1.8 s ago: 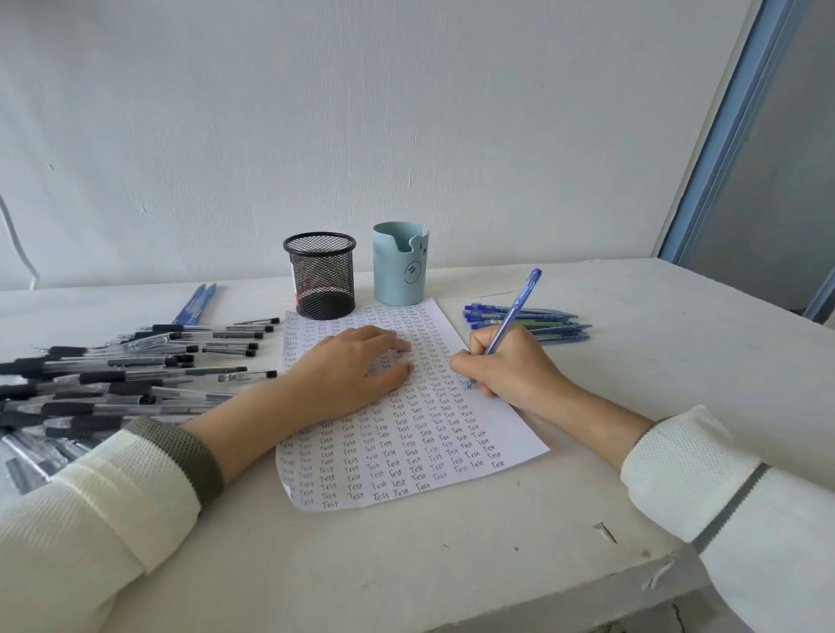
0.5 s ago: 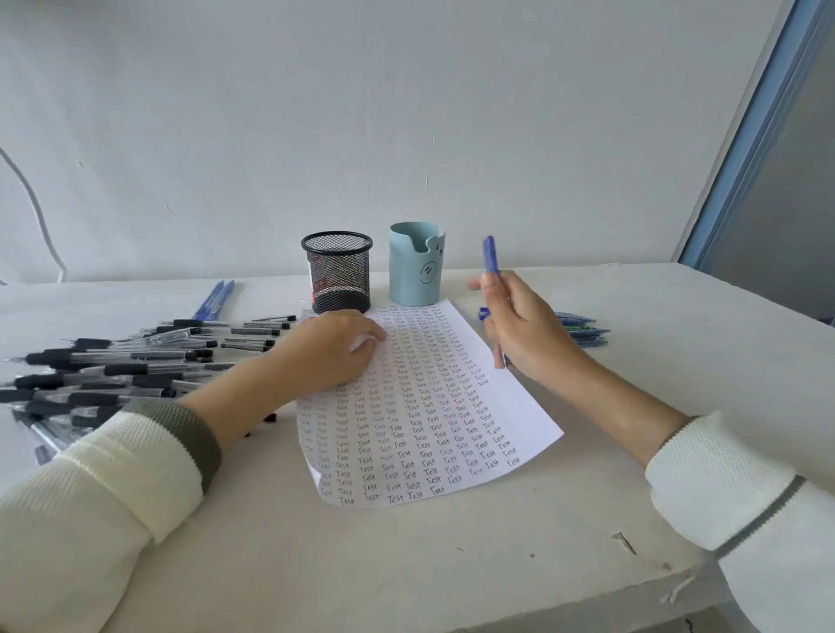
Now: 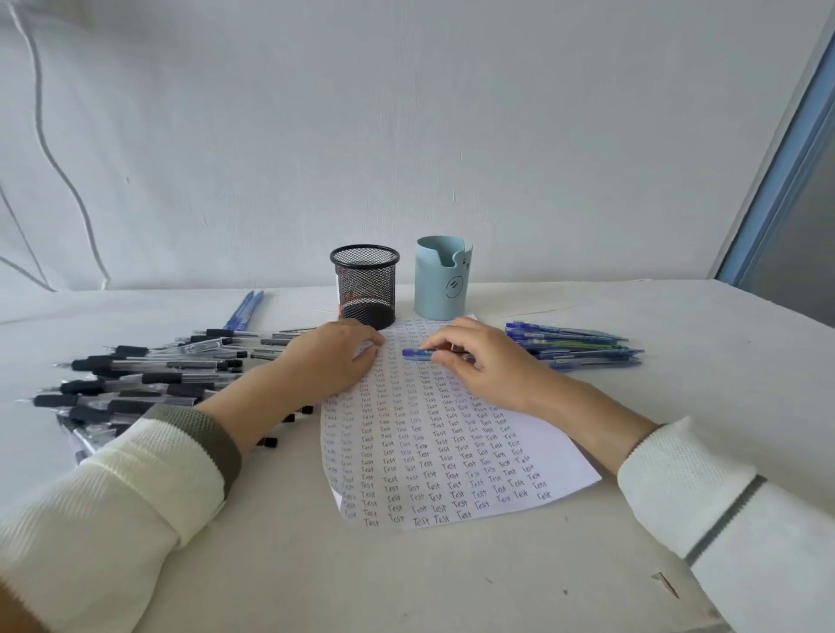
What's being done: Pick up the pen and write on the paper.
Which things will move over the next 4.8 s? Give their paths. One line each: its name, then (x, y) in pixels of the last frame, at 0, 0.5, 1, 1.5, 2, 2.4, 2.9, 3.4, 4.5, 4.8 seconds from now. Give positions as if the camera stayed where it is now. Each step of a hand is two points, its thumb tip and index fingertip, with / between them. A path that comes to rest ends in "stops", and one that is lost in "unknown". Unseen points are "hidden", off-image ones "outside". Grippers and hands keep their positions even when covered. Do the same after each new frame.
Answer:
blue ballpoint pen: (446, 354) (439, 370) (460, 366) (337, 217) (261, 306) (259, 309) stops
blue ballpoint pen: hidden hidden hidden (556, 310) (521, 316) (528, 296) (562, 345) (565, 359) stops
left hand: (374, 346)/(383, 339) (375, 345)/(384, 337) (434, 373)/(426, 364) (325, 239)/(321, 245) (251, 313)/(236, 315) (267, 300)/(248, 314) (450, 381)/(452, 373) (454, 390)/(458, 369) stops
right hand: (434, 353)/(420, 348) (435, 371)/(416, 363) (555, 335)/(532, 308) (544, 297)/(535, 299) (467, 318)/(482, 314) (522, 263)/(482, 268) (490, 358)/(529, 380) (510, 383)/(538, 396) (515, 385)/(543, 398) (518, 385)/(547, 397)

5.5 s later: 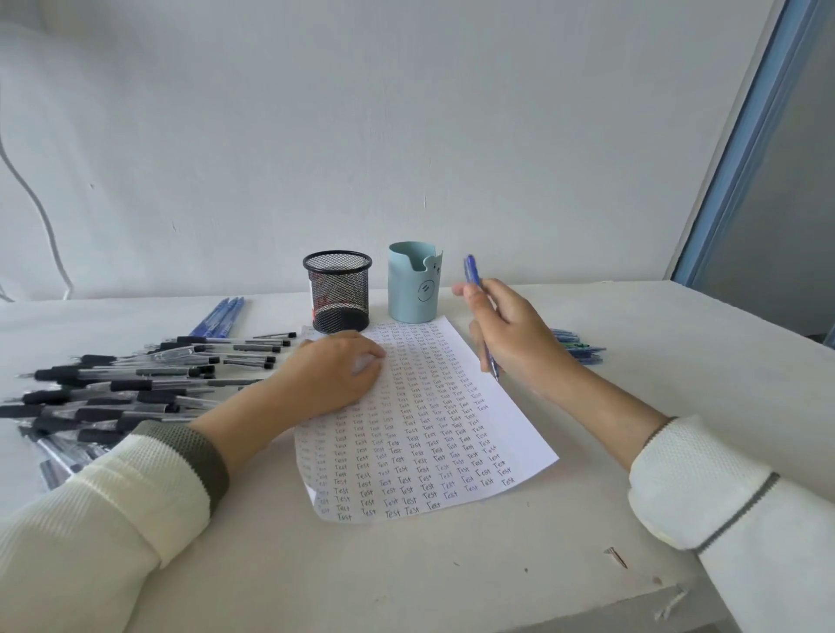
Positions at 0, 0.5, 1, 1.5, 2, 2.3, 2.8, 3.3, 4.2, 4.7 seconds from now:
blue ballpoint pen: (483, 316) (419, 357) (412, 373) (441, 371) (250, 277) (240, 313) stops
blue ballpoint pen: hidden hidden hidden hidden (490, 308) (488, 315) (499, 305) (520, 341) (528, 357) (527, 357)
left hand: (380, 360)/(387, 353) (355, 350)/(356, 340) (353, 349)/(358, 339) (397, 372)/(407, 360) (258, 288)/(240, 282) (233, 317)/(215, 323) (222, 312)/(211, 324) (418, 373)/(419, 361) stops
right hand: (465, 285)/(452, 296) (408, 359)/(398, 355) (411, 367)/(395, 347) (499, 327)/(489, 325) (450, 307)/(464, 307) (439, 317)/(462, 306) (473, 288)/(445, 293) (436, 357)/(476, 368) (474, 383)/(505, 401) (476, 388)/(509, 400)

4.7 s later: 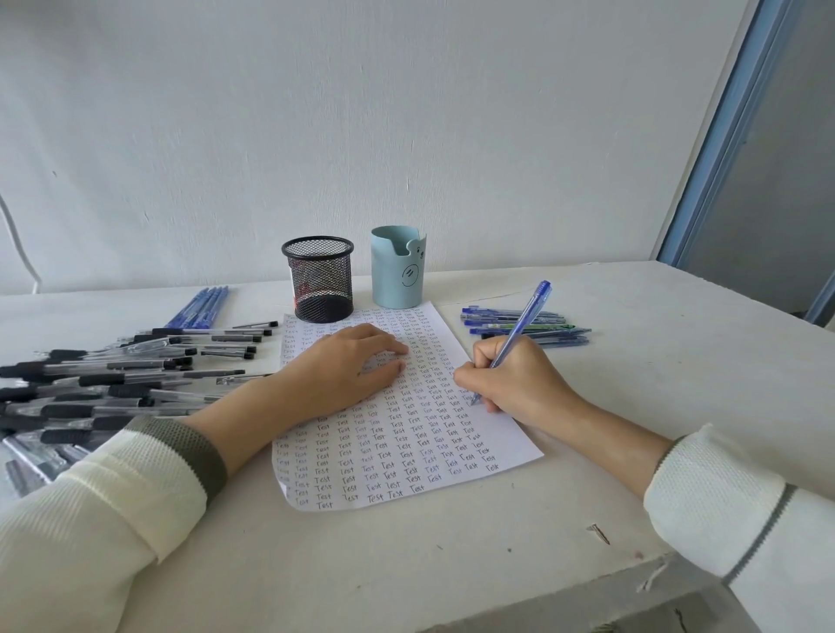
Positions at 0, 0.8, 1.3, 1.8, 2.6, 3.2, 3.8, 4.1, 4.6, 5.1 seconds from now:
blue ballpoint pen: (511, 339) (512, 338) (467, 280) (403, 342) (405, 319) (242, 281) (227, 303) stops
blue ballpoint pen: hidden hidden hidden hidden hidden (470, 291) (467, 305) (476, 288) (490, 296) (510, 339)
left hand: (403, 364)/(409, 350) (403, 365)/(410, 350) (397, 358)/(403, 345) (357, 337)/(367, 332) (384, 332)/(386, 326) (240, 299)/(232, 297) (219, 313)/(212, 325) (216, 313)/(208, 319) (401, 366)/(411, 348) (416, 384)/(428, 355)
right hand: (462, 372)/(494, 383) (466, 371)/(496, 381) (449, 256)/(437, 269) (405, 344)/(385, 336) (486, 306)/(476, 313) (457, 276)/(447, 275) (416, 314)/(439, 293) (457, 261)/(429, 265) (467, 282)/(438, 284) (458, 369)/(496, 386)

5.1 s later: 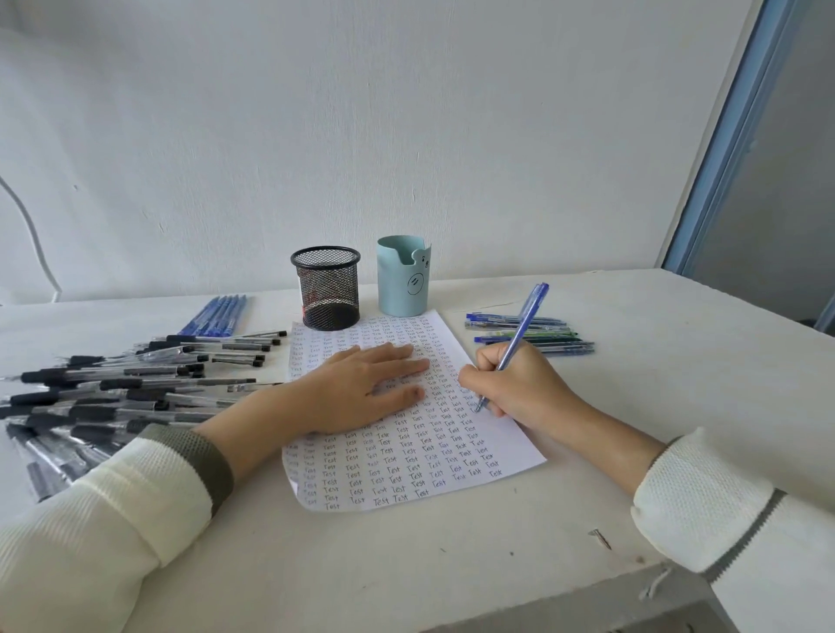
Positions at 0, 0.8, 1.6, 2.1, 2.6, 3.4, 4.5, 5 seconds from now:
blue ballpoint pen: (513, 346) (510, 349) (511, 348) (510, 347) (488, 312) (408, 366) (258, 246) (245, 310)
blue ballpoint pen: hidden hidden hidden hidden hidden hidden (511, 318) (483, 296)
left hand: (420, 390)/(432, 361) (421, 393)/(433, 362) (421, 391)/(433, 361) (422, 392)/(434, 361) (420, 392)/(432, 361) (347, 344)/(352, 335) (245, 279)/(253, 276) (241, 315)/(231, 327)
right hand: (462, 376)/(499, 392) (465, 382)/(500, 392) (469, 382)/(507, 392) (470, 382)/(506, 389) (455, 288)/(460, 306) (407, 368)/(394, 357) (499, 314)/(495, 315) (451, 286)/(466, 290)

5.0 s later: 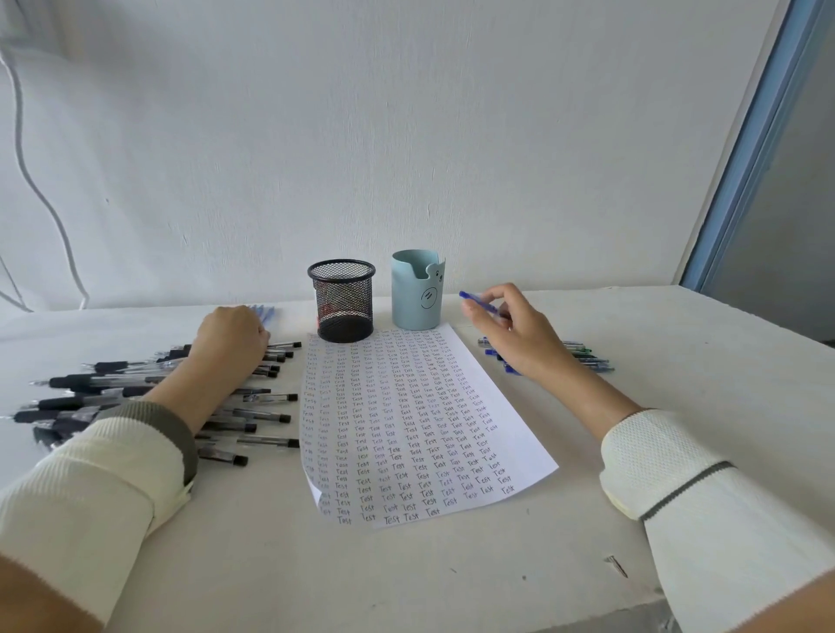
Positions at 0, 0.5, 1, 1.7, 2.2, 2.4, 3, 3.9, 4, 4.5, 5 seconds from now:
blue ballpoint pen: (497, 312) (509, 294) (496, 318) (531, 372) (528, 374) (530, 371) (532, 371) (495, 323) (470, 311) (431, 367) (430, 367)
left hand: (258, 326)/(248, 337) (261, 320)/(239, 340) (398, 353)/(407, 344) (424, 396)/(435, 375) (425, 397)/(436, 376) (426, 398)/(435, 376) (420, 396)/(435, 374) (414, 386)/(426, 369) (393, 373)/(404, 359) (355, 356)/(362, 346) (355, 356)/(362, 347)
right hand: (465, 302)/(480, 305) (465, 287)/(477, 269) (475, 301)/(442, 323) (482, 405)/(516, 412) (482, 406)/(520, 414) (484, 407)/(522, 412) (485, 407)/(526, 415) (476, 296)/(466, 309) (455, 297)/(447, 306) (424, 372)/(410, 370) (425, 373)/(415, 369)

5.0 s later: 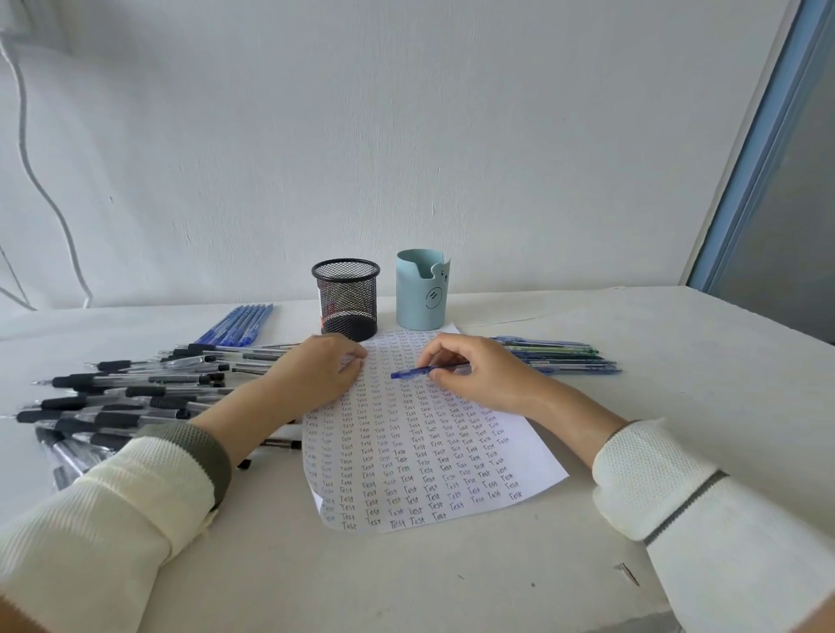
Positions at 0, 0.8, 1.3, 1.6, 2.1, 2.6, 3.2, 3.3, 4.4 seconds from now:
blue ballpoint pen: (436, 368) (443, 379) (284, 286) (264, 319) (264, 322) stops
blue ballpoint pen: hidden hidden (503, 310) (492, 325) (488, 308) (517, 342) (543, 375) stops
left hand: (359, 356)/(366, 347) (406, 379)/(409, 372) (263, 309)/(267, 312) (250, 336)/(253, 347) (309, 302)/(303, 308) (441, 402)/(436, 369) stops
right hand: (430, 374)/(420, 370) (528, 333)/(514, 338) (490, 309)/(476, 301) (459, 321)/(470, 323) (446, 313)/(459, 302) (483, 335)/(459, 350) (491, 413)/(531, 426) stops

